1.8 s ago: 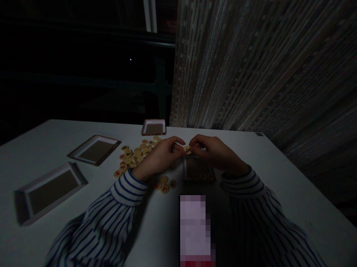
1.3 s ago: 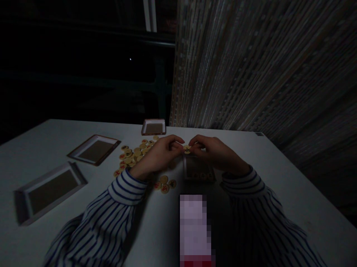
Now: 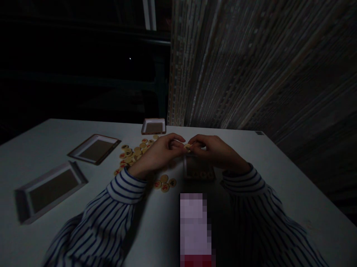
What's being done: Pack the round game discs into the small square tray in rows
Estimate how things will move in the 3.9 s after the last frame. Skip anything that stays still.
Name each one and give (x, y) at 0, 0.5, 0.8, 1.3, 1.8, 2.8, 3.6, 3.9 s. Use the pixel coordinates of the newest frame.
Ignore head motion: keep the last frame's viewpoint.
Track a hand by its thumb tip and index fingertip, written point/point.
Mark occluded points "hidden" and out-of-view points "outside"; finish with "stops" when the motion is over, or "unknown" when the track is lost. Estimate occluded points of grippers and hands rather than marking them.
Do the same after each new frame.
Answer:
round wooden game disc: (187, 147) (187, 148) (186, 148) (187, 146) (189, 149) (189, 157) (189, 165) hidden
left hand: (188, 149)/(186, 143) (187, 148)/(185, 144) (187, 147)/(187, 146) (188, 148)/(188, 144) (189, 148)/(190, 147) (186, 155)/(187, 149) (180, 162)/(184, 156) (180, 163)/(184, 158)
right hand: (192, 149)/(188, 147) (192, 149)/(189, 148) (191, 149)/(189, 149) (193, 148)/(189, 145) (193, 154)/(188, 147) (190, 160)/(186, 155) (191, 169)/(194, 167) (188, 171)/(191, 170)

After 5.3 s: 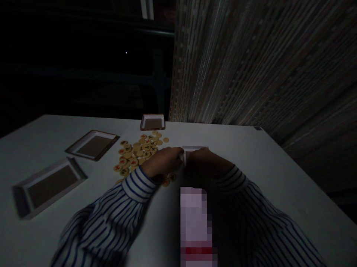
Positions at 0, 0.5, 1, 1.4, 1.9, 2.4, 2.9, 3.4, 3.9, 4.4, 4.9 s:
left hand: (179, 160)/(184, 156) (179, 160)/(183, 155) (182, 163)/(187, 162) (182, 165)/(186, 166) (182, 164)/(186, 167) (178, 152)/(181, 152) (167, 141)/(168, 141) (149, 154)/(151, 149) (147, 157)/(149, 152) stops
right hand: (189, 166)/(187, 165) (192, 165)/(194, 163) (210, 155)/(210, 156) (210, 156)/(210, 158) (210, 156)/(209, 158) (209, 144)/(209, 146) (206, 139)/(204, 141) (196, 143)/(194, 143) (172, 143)/(171, 141) (167, 147)/(167, 146) (168, 148)/(168, 146)

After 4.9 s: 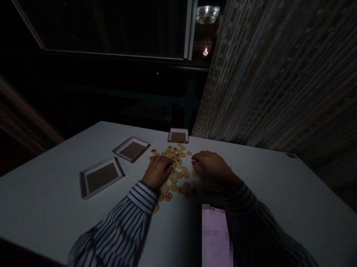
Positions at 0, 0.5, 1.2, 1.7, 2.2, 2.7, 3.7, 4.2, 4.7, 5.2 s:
round wooden game disc: hidden (173, 163) (173, 159) (175, 161) (182, 163) (195, 159) (216, 158) (213, 159) stops
left hand: (173, 167)/(175, 163) (173, 166)/(174, 161) (173, 163)/(173, 154) (176, 164)/(175, 156) (182, 166)/(181, 157) (196, 163)/(194, 153) (214, 162)/(217, 153) (214, 162)/(212, 154) (212, 158)/(212, 159) (211, 160)/(212, 160)
right hand: (194, 162)/(193, 160) (195, 162)/(194, 160) (198, 162)/(196, 159) (207, 164)/(204, 161) (211, 165)/(209, 163) (217, 162)/(214, 162) (220, 158)/(215, 158) (219, 159)/(215, 157) (217, 162)/(211, 157) (214, 164)/(210, 159)

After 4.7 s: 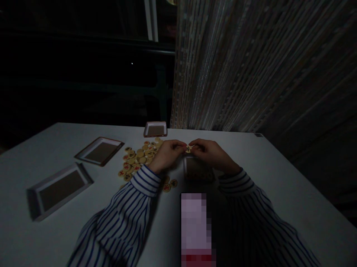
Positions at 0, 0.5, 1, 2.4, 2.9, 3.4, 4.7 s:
round wooden game disc: (188, 149) (188, 150) (189, 153) (188, 163) (189, 165) stops
left hand: (187, 148)/(188, 148) (187, 149)/(188, 150) (186, 151)/(187, 153) (182, 160)/(187, 159) (183, 163)/(188, 160) stops
right hand: (192, 151)/(187, 147) (190, 153)/(187, 148) (188, 157)/(187, 152) (189, 165)/(191, 166) (189, 166)/(191, 167) (190, 166)/(191, 168) (191, 168)/(191, 171)

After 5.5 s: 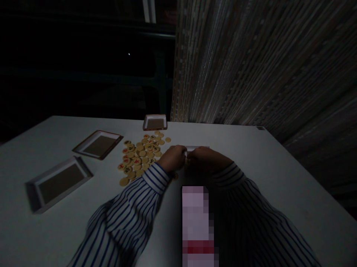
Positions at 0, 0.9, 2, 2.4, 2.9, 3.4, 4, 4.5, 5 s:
right hand: (191, 162)/(192, 163) (211, 148)/(211, 145) (212, 152)/(211, 150) (206, 150)/(206, 146) (202, 141)/(203, 142) (204, 136)/(202, 137) (202, 135)/(199, 135) (194, 140)/(192, 140) (190, 146)/(189, 146)

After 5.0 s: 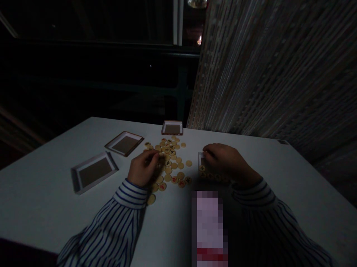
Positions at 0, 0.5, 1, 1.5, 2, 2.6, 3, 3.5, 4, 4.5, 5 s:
round wooden game disc: hidden hidden hidden hidden hidden (171, 158) (172, 156) (171, 161) (169, 159) (171, 153) (189, 138)
left hand: (158, 155)/(159, 152) (158, 155)/(159, 153) (153, 152)/(155, 150) (155, 153)/(158, 151) (154, 153)/(157, 151) (156, 153)/(159, 151) (166, 157)/(168, 155) (171, 160)/(171, 158) (167, 158)/(168, 155) (171, 154)/(170, 150) (192, 139)/(188, 135)
right hand: (206, 153)/(204, 153) (200, 158)/(198, 156) (178, 163)/(178, 162) (171, 164)/(168, 163) (169, 164)/(170, 163) (172, 162)/(171, 156) (173, 162)/(172, 153) (175, 166)/(175, 156) (198, 152)/(196, 143) (207, 151)/(203, 144) (210, 149)/(206, 142)

